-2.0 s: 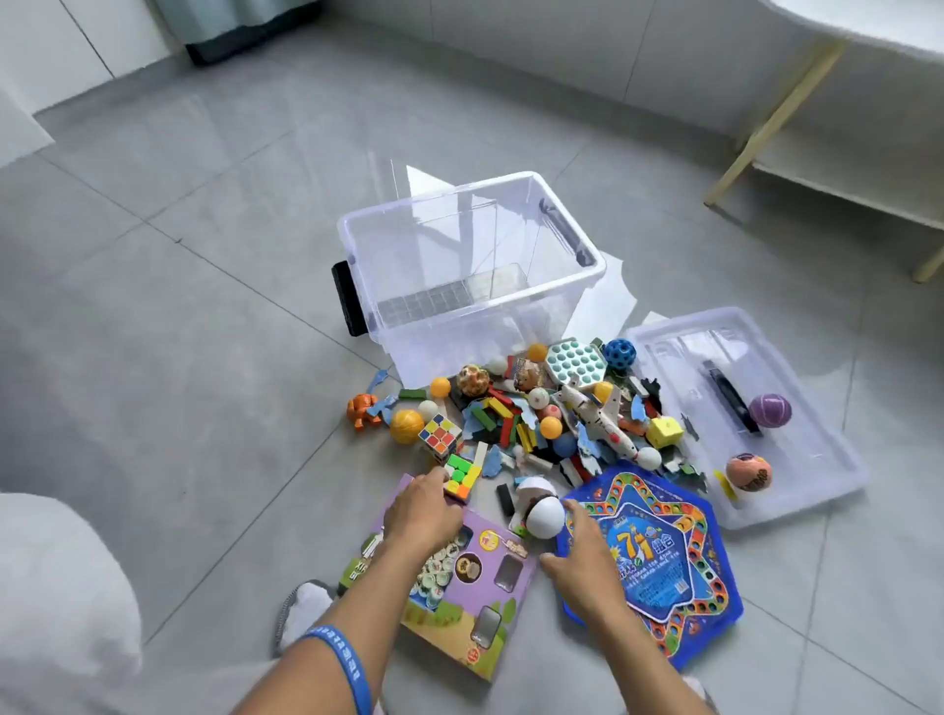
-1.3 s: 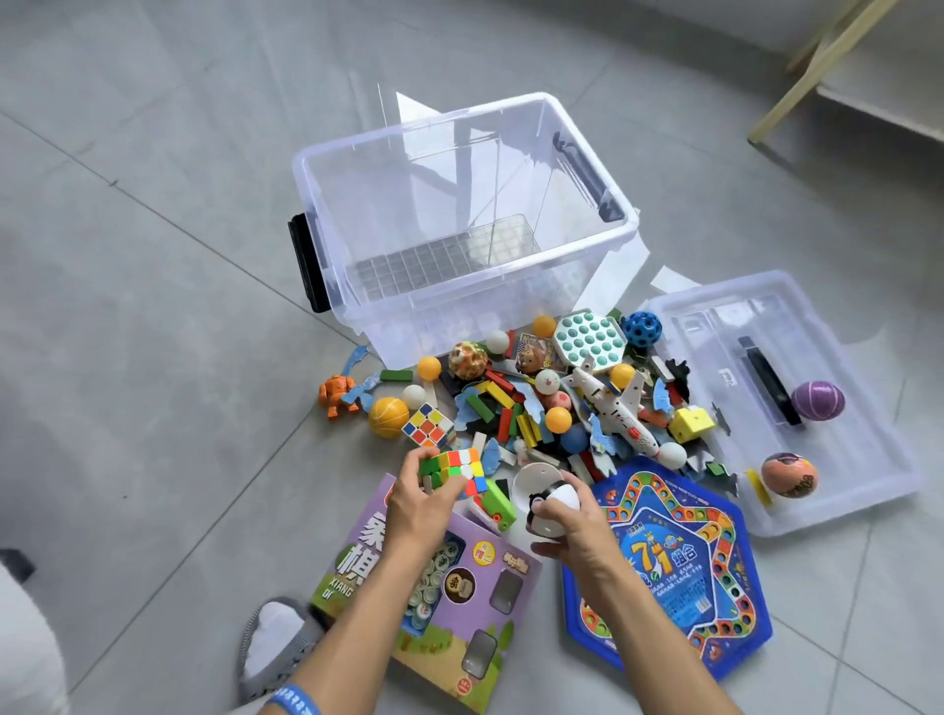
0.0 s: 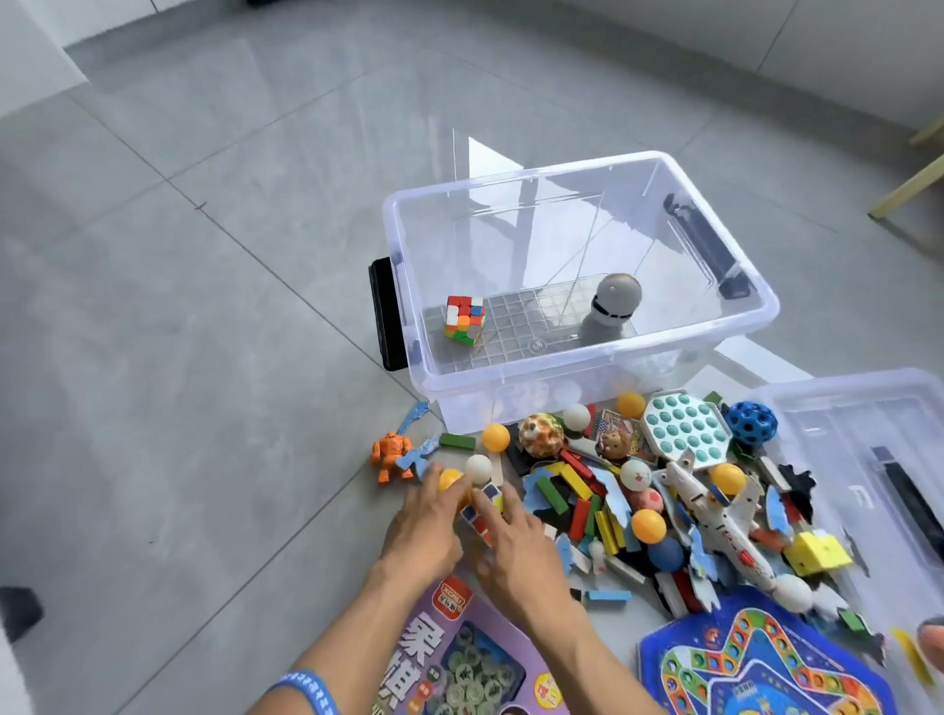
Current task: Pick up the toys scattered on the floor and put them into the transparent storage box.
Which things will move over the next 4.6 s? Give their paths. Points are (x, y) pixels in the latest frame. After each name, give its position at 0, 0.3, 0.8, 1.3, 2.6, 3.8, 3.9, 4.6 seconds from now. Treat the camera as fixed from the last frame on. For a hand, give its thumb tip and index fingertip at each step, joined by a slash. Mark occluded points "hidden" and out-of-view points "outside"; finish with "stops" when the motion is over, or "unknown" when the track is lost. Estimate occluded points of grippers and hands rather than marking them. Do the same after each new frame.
white-edged puzzle cube: (485, 506) (520, 543) (585, 305) (549, 327) stops
small yellow basketball: (451, 484) (454, 508) (500, 331) (600, 294) stops
brown and yellow patterned ball: (541, 435) (541, 435) (541, 435) (541, 435) (479, 356) (562, 302) stops
orange ping-pong ball: (647, 525) (647, 525) (647, 525) (644, 524) (559, 330) (619, 291) stops
orange ping-pong ball: (496, 436) (496, 436) (496, 436) (496, 436) (496, 436) (482, 462) (476, 467) hidden
pink patterned ball: (647, 503) (647, 503) (647, 503) (647, 503) (647, 503) (733, 564) (719, 563) (681, 579)
smooth blue ball: (665, 553) (665, 553) (665, 553) (665, 553) (665, 553) (665, 553) (665, 553) (669, 529)
left hand: (447, 525)/(468, 472) (479, 509)/(448, 485) (520, 305)/(469, 284) (556, 492)/(546, 438) (455, 361)/(459, 353) (498, 467)/(491, 451) (493, 477)/(486, 459) (633, 453)/(615, 432)
right hand: (471, 538)/(477, 482) (518, 537)/(535, 518) (718, 326)/(695, 334) (675, 534)/(688, 487) (693, 354)/(649, 357) (741, 520)/(729, 533) (689, 541)/(685, 530) (687, 522)/(670, 509)

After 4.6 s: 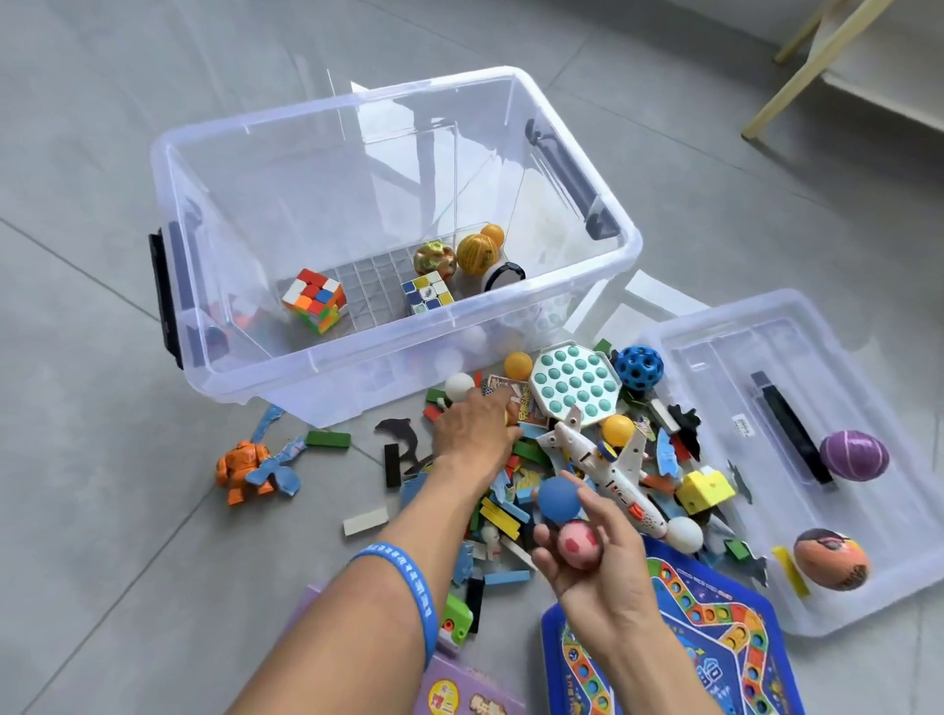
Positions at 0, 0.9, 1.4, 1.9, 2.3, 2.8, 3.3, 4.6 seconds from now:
orange ping-pong ball: hidden (370, 309) (356, 260) (356, 260) (356, 260) (356, 260) (356, 260) hidden
pink patterned ball: (578, 544) (458, 272) stops
smooth blue ball: (558, 498) (450, 383) (385, 313) (385, 313) hidden hidden hidden hidden
small brown ball: (510, 408) (428, 305) (386, 252) stops
white ping-pong ball: (459, 386) (459, 386) (462, 385) (471, 407) (413, 287) hidden hidden hidden
orange ping-pong ball: (518, 366) (518, 366) (518, 366) (508, 366) (552, 294) (428, 234) stops
blue ball with holes: (639, 367) (639, 367) (639, 367) (639, 367) (639, 367) (639, 367) (649, 366) (403, 296)
left hand: (520, 421)/(502, 400) (228, 284)/(286, 301) (473, 414)/(467, 383) (488, 400)/(480, 383) (452, 264)/(402, 242) (667, 463)/(646, 393) (688, 423)/(700, 371) (643, 472)/(581, 369)
right hand: (567, 495)/(553, 480) (519, 322)/(500, 327) (621, 433)/(607, 427) (503, 368)/(517, 359) (531, 273)/(547, 260) (934, 361)/(903, 369) (798, 564)/(810, 519) (705, 390)/(691, 381)

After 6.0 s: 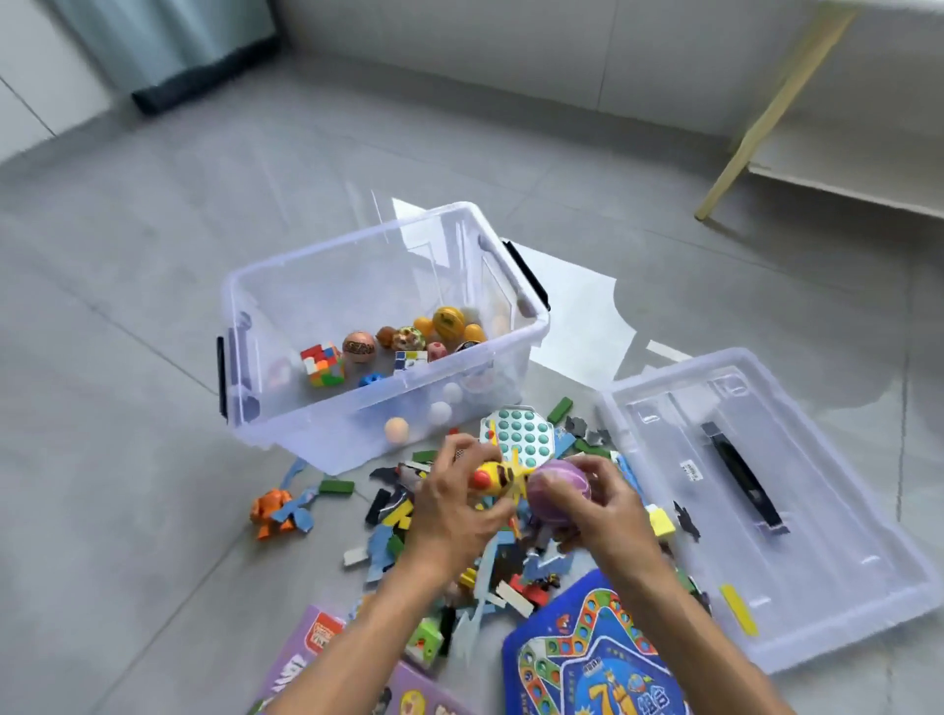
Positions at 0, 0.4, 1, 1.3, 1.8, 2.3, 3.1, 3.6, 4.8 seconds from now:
white and yellow toy airplane: (499, 478) (338, 341) (348, 399) stops
small purple basketball: (558, 492) (415, 323) (450, 386) stops
mint octagonal pop toy: (519, 438) (519, 438) (520, 441) (496, 446) (401, 350) (375, 355) stops
orange ping-pong ball: (568, 470) (568, 470) (568, 470) (568, 470) (568, 470) (568, 470) (577, 460) (437, 463) hidden
white ping-pong ball: (629, 568) (629, 568) (629, 568) (629, 568) (629, 568) (629, 568) (579, 502) (538, 449) hidden
small printed card box: (477, 464) (477, 464) (477, 464) (477, 464) (477, 464) (477, 464) (477, 464) (477, 464) (474, 497)
yellow cube toy: (658, 522) (658, 522) (658, 522) (658, 522) (658, 522) (658, 522) (658, 522) (658, 522) (633, 553)
left hand: (515, 485)/(504, 455) (362, 373)/(338, 365) (388, 428)/(367, 382) (378, 423)/(367, 382) (309, 469)/(291, 430) (406, 657)/(410, 577) (566, 494)/(584, 465) (461, 445)/(441, 444) (462, 501)/(463, 486)
right hand: (534, 480)/(552, 470) (431, 335)/(457, 310) (502, 483)/(503, 428) (498, 451)/(506, 453) (400, 334)/(415, 364) (639, 566)/(596, 590) (611, 579)/(606, 546) (550, 436)/(538, 432) (608, 546)/(620, 516)

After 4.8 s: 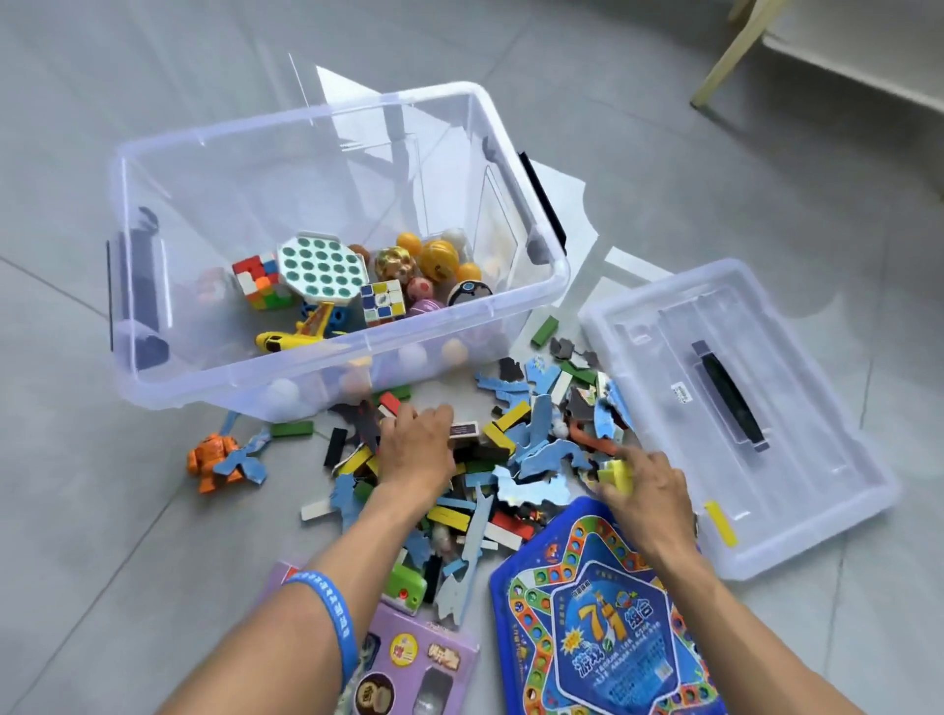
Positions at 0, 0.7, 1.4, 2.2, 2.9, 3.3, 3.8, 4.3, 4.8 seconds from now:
small printed card box: (454, 432) (203, 245) (262, 306) stops
yellow cube toy: (617, 476) (411, 249) (449, 276) stops
orange toy figure: (214, 460) (219, 457) (225, 455) (175, 234) (286, 270) stops
green and white toy: (404, 587) (404, 587) (394, 586) (303, 280) (366, 308) stops
left hand: (444, 440)/(444, 423) (65, 285)/(137, 311) (255, 475)/(231, 450) (0, 384)/(1, 377) (274, 469)/(247, 434) (301, 484)/(304, 450) (410, 435)/(400, 427) (404, 480)/(406, 456) (403, 460)/(417, 447)
right hand: (602, 476)/(613, 445) (360, 285)/(398, 265) (395, 603)/(408, 577) (264, 314)/(293, 313) (371, 471)/(373, 408) (411, 504)/(410, 460) (458, 464)/(453, 449) (453, 431)/(453, 426) (490, 441)/(493, 426)

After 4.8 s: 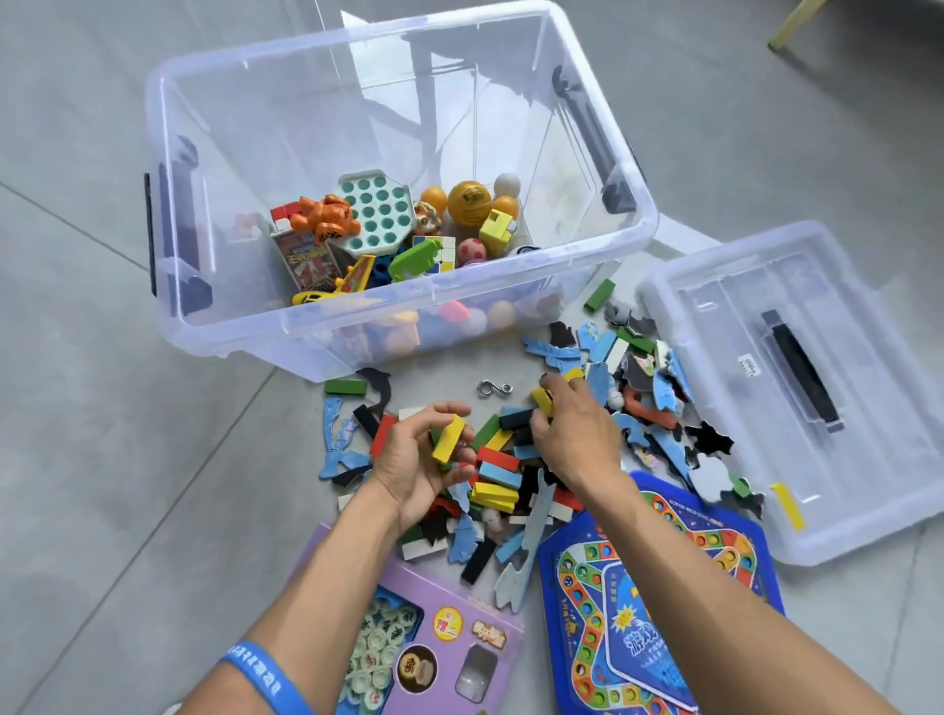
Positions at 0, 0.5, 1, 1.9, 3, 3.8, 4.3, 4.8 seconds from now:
handful of mostly yellow and green blocks: (447, 439) (450, 452) (454, 444) (460, 431) (452, 500) (360, 183) stops
handful of mixed colored blocks: (549, 395) (542, 409) (579, 490) (580, 477) (554, 512) hidden hidden hidden
left hand: (454, 424)/(469, 411) (478, 419)/(477, 412) (511, 453)/(496, 425) (495, 451)/(490, 441) (470, 480)/(478, 475) (514, 460)/(531, 469) (590, 403)/(595, 327) (548, 393)/(538, 385)
right hand: (543, 409)/(545, 393) (546, 405)/(546, 403) (548, 440)/(555, 445) (536, 439)/(548, 437) (538, 478)/(526, 471) (698, 490)/(679, 491) (594, 336)/(587, 285) (602, 356)/(606, 356)

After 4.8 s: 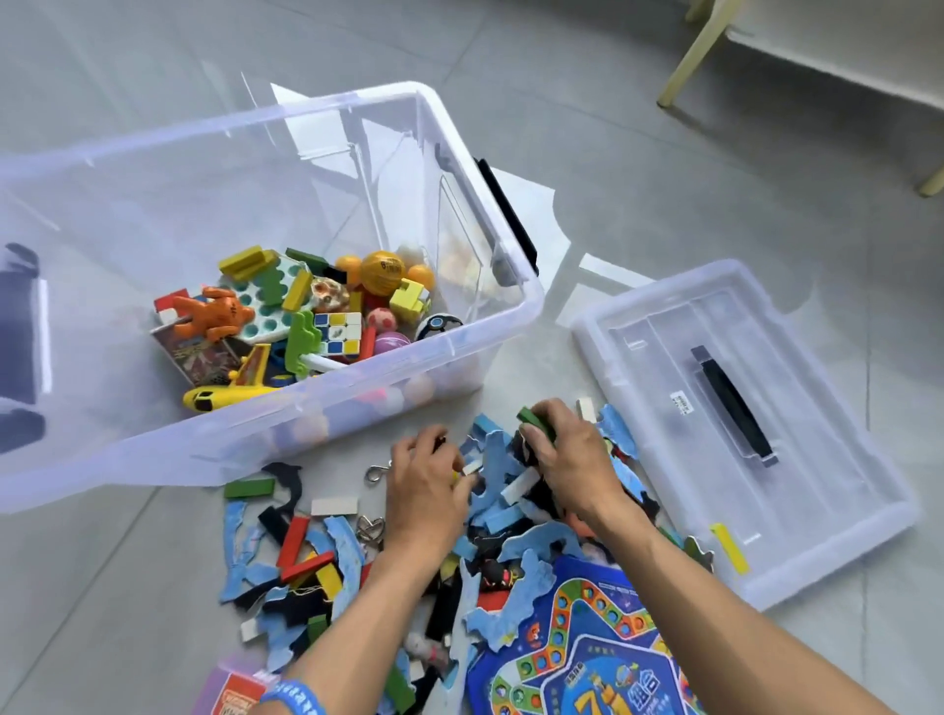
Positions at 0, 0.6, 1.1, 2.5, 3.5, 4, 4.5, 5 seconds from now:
handful of white, blue and green blocks: hidden (374, 596) hidden hidden (446, 508) (364, 525) (345, 513) (329, 503)
handful of blue and green blocks: (534, 423) hidden hidden (539, 541) (520, 531) (509, 526) hidden hidden
left hand: (472, 470)/(461, 463) (369, 588)/(381, 563) (449, 509)/(451, 486) (432, 481)/(433, 474) (442, 518)/(457, 498) (372, 497)/(395, 485) (335, 494)/(331, 461) (334, 499)/(326, 502)
right hand: (524, 423)/(530, 422) (561, 539)/(549, 538) (523, 492)/(521, 480) (508, 494)/(514, 501) (454, 545)/(457, 524) (496, 497)/(484, 496) (410, 557)/(405, 538) (424, 554)/(410, 536)

